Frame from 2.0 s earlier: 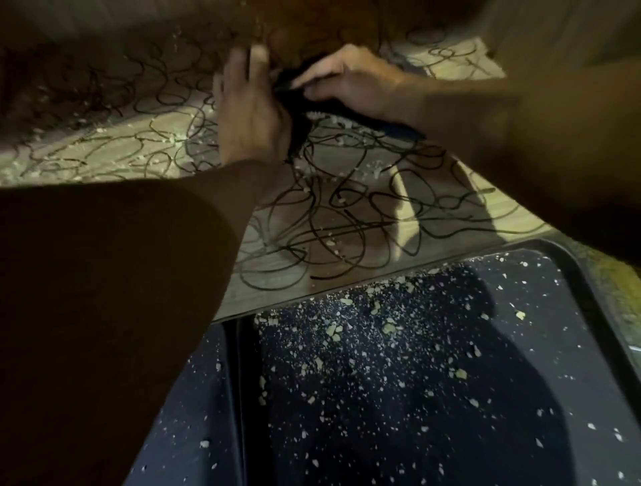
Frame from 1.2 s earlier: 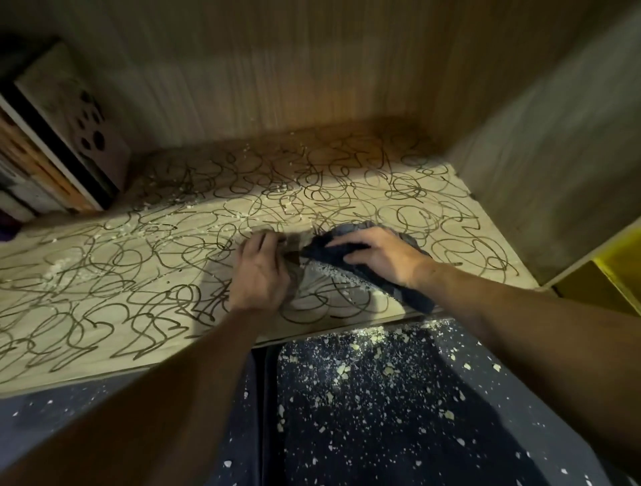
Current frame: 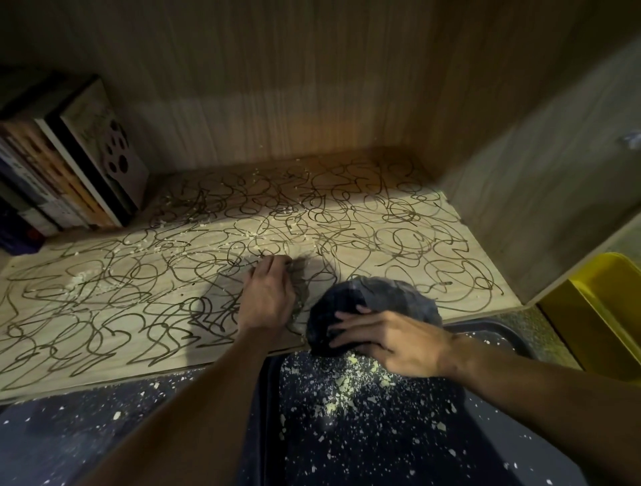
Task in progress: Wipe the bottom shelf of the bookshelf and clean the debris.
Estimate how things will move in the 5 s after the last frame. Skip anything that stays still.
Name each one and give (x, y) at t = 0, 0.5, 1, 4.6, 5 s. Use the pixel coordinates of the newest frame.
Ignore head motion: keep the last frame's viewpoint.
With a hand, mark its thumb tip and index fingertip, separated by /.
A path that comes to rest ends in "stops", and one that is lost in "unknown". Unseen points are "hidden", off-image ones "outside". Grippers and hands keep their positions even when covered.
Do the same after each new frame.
dark gray cleaning cloth: (366, 311) (399, 267) (379, 252) hidden hidden
left hand: (288, 269)/(290, 266) (319, 240)/(324, 242) (364, 227)/(366, 225) unknown
right hand: (363, 344)/(326, 341) (399, 240)/(372, 218) (386, 215)/(383, 185) (334, 199)/(335, 187) (337, 202)/(340, 192)

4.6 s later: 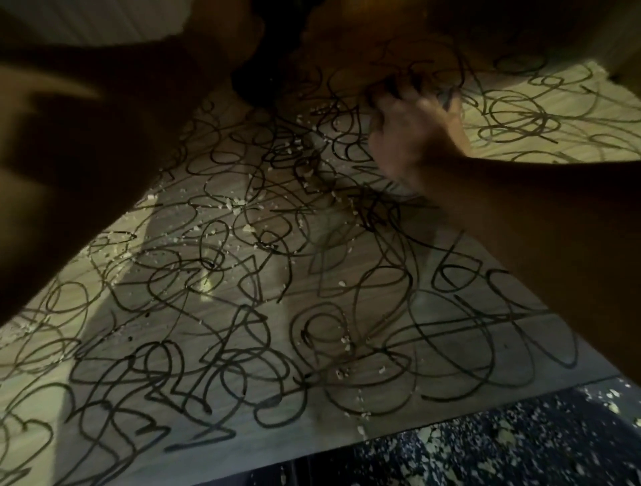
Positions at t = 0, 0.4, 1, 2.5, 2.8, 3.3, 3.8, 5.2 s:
dark gray cleaning cloth: hidden hidden (340, 132) (344, 234) (366, 328) (376, 419) (383, 411) (371, 366)
right hand: (376, 111)/(373, 86) (380, 117)/(383, 95) (402, 29)/(377, 61) (321, 261)/(309, 207) (353, 412)/(299, 342) (416, 463)/(362, 413) outside/(341, 421) (373, 424)/(322, 373)

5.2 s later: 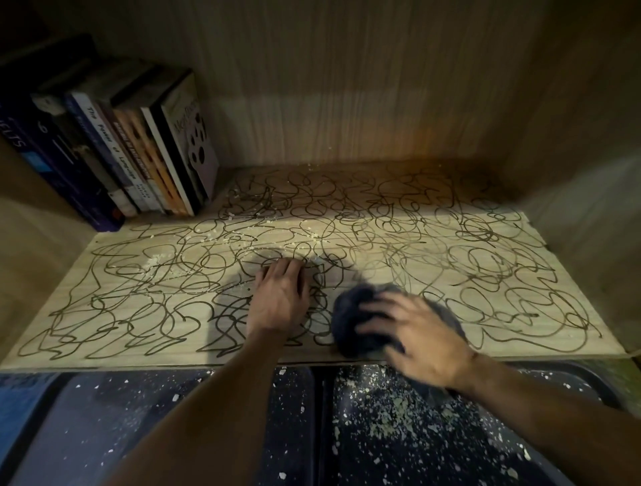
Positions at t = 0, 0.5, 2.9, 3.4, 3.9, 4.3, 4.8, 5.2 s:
dark gray cleaning cloth: (381, 323) (412, 309) hidden hidden (316, 198) (330, 254) (316, 242) (332, 244)
right hand: (377, 348)/(354, 325) (396, 315)/(377, 293) (352, 202)/(360, 204) unknown

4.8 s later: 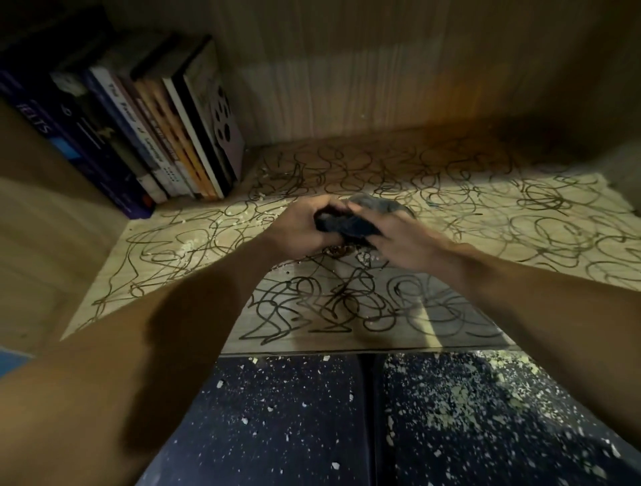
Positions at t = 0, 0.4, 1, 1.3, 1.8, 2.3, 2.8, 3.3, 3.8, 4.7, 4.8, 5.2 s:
dark gray cleaning cloth: (359, 218) (375, 220) (369, 262) (354, 307) (348, 297) (354, 279) (357, 277) (333, 262) (339, 213) (353, 217) (333, 241) (329, 251)
left hand: (343, 239)/(346, 215) (294, 249)/(286, 220) (291, 249)/(291, 225) (295, 258)/(298, 233) (268, 249)/(269, 251) (268, 250)/(267, 239) (285, 245)/(284, 236) (287, 250)/(270, 230) (275, 236)/(269, 220) (217, 250)/(221, 234) (217, 255)/(221, 236) (221, 254)/(221, 237)
right hand: (363, 232)/(348, 195) (349, 234)/(357, 210) (346, 294)/(331, 257) (341, 337)/(329, 314) (335, 321)/(323, 296) (348, 307)/(348, 285) (335, 308)/(339, 276) (324, 262)/(326, 243) (320, 218)/(318, 202) (334, 214)/(340, 199) (313, 248)/(312, 227) (308, 251)/(308, 236)

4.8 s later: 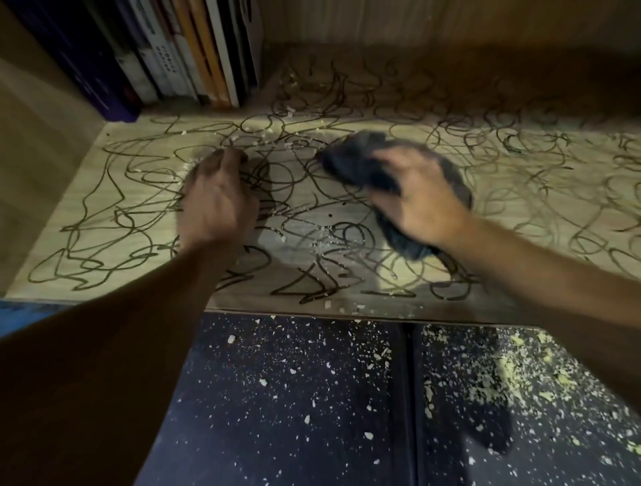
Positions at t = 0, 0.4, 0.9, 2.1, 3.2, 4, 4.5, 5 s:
dark gray cleaning cloth: (391, 180) (386, 193) (404, 208) (335, 64) (294, 267) (364, 145) (411, 153) (291, 287)
left hand: (236, 182)/(239, 157) (244, 180)/(240, 158) (239, 181)/(241, 161) (233, 125)/(234, 102) (185, 207)/(196, 177) (222, 204)/(221, 175) (220, 199)/(221, 178) (208, 198)/(218, 177)
right hand: (365, 187)/(361, 159) (362, 189)/(358, 170) (383, 212)/(377, 188) (313, 46)/(323, 52) (271, 287)/(242, 262) (325, 137)/(327, 129) (363, 140)/(371, 135) (263, 328)/(265, 315)

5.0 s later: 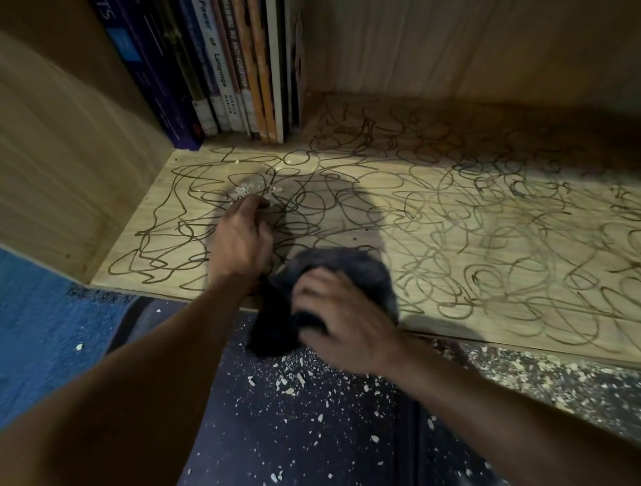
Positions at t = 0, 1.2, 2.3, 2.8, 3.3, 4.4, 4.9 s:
dark gray cleaning cloth: (320, 296) (441, 189) (572, 105) hidden hidden outside (508, 184)
left hand: (256, 218)/(264, 201) (455, 150)/(468, 155) (586, 103)/(567, 94) unknown
right hand: (297, 326)/(296, 318) (484, 140)/(422, 151) (632, 165)/outside unknown

